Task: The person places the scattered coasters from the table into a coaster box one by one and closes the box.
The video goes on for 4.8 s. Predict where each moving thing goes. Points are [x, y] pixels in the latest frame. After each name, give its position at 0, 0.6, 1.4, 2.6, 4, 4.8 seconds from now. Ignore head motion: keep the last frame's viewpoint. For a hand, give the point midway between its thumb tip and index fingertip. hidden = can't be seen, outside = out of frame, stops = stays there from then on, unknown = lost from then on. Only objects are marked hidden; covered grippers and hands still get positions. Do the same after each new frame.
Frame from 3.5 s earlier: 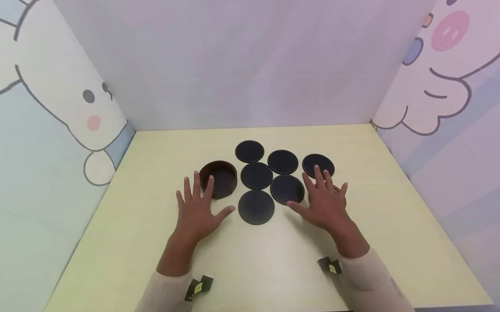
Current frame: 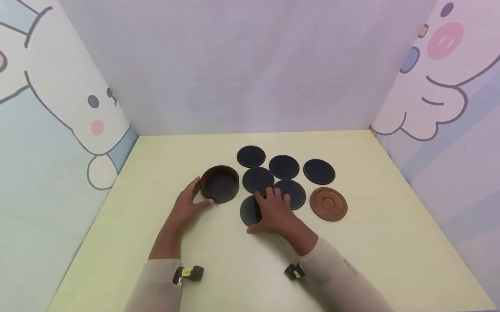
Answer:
black round coaster: [258, 211] [258, 211] [257, 213] [248, 208] [229, 189] [222, 184]
right hand: [251, 213] [254, 213] [250, 215] [241, 211] [223, 194] [213, 184]

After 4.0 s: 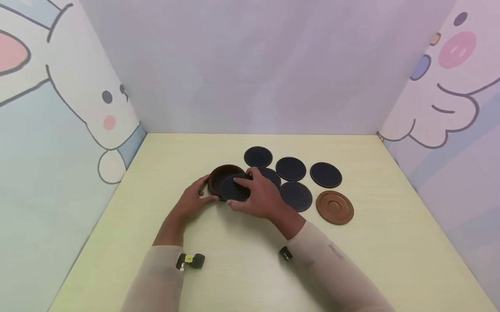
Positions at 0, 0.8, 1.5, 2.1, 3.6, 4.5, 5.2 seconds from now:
black round coaster: [237, 188] [229, 183] stops
right hand: [231, 192] [221, 183] [219, 181] [220, 182] [253, 175] [253, 181] [255, 182]

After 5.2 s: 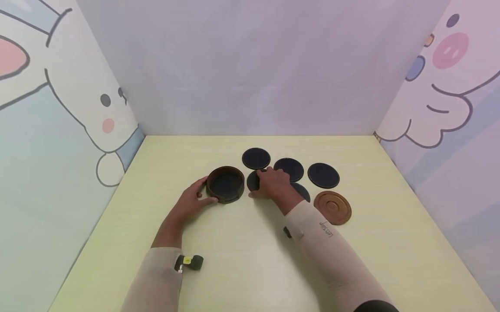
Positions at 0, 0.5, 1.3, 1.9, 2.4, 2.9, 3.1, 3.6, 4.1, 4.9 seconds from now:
black round coaster: [262, 182] [260, 183] [261, 182] [262, 181] [263, 179] [258, 175] [254, 174] [241, 174] [232, 177] [226, 182]
right hand: [253, 184] [253, 185] [255, 184] [255, 183] [256, 178] [252, 172] [248, 172] [235, 176] [225, 178] [220, 181]

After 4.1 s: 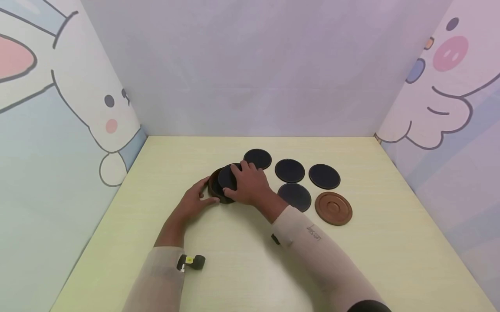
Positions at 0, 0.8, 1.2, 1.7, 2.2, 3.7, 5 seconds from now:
black round coaster: [234, 178] [228, 182] stops
right hand: [227, 178] [222, 181] [222, 182] [226, 178] [236, 167] [252, 165] [250, 162]

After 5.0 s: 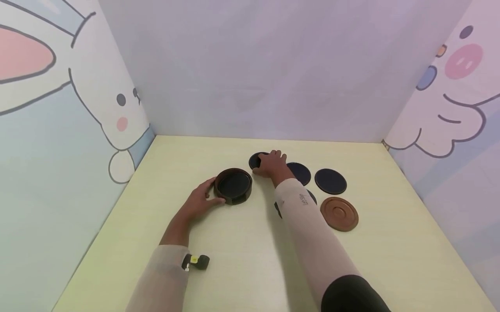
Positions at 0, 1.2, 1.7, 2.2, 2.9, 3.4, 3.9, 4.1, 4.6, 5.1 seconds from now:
black round coaster: [263, 163] [261, 161] [253, 160] [244, 170] [235, 179] [234, 182] stops
right hand: [256, 163] [256, 161] [248, 162] [240, 173] [232, 184] [230, 187] [231, 187] [231, 187] [232, 181] [238, 169]

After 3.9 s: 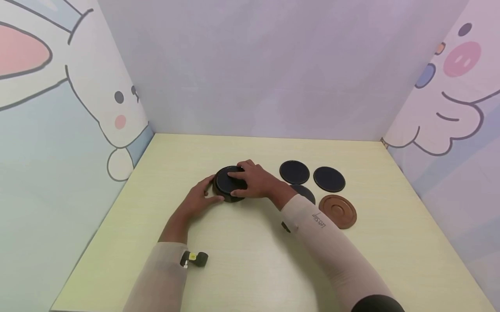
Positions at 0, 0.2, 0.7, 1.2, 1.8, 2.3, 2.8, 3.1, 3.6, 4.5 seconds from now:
right hand: [229, 184] [229, 185] [230, 179] [236, 167] [254, 158] [265, 164] [272, 173] [277, 179] [285, 192] [293, 198]

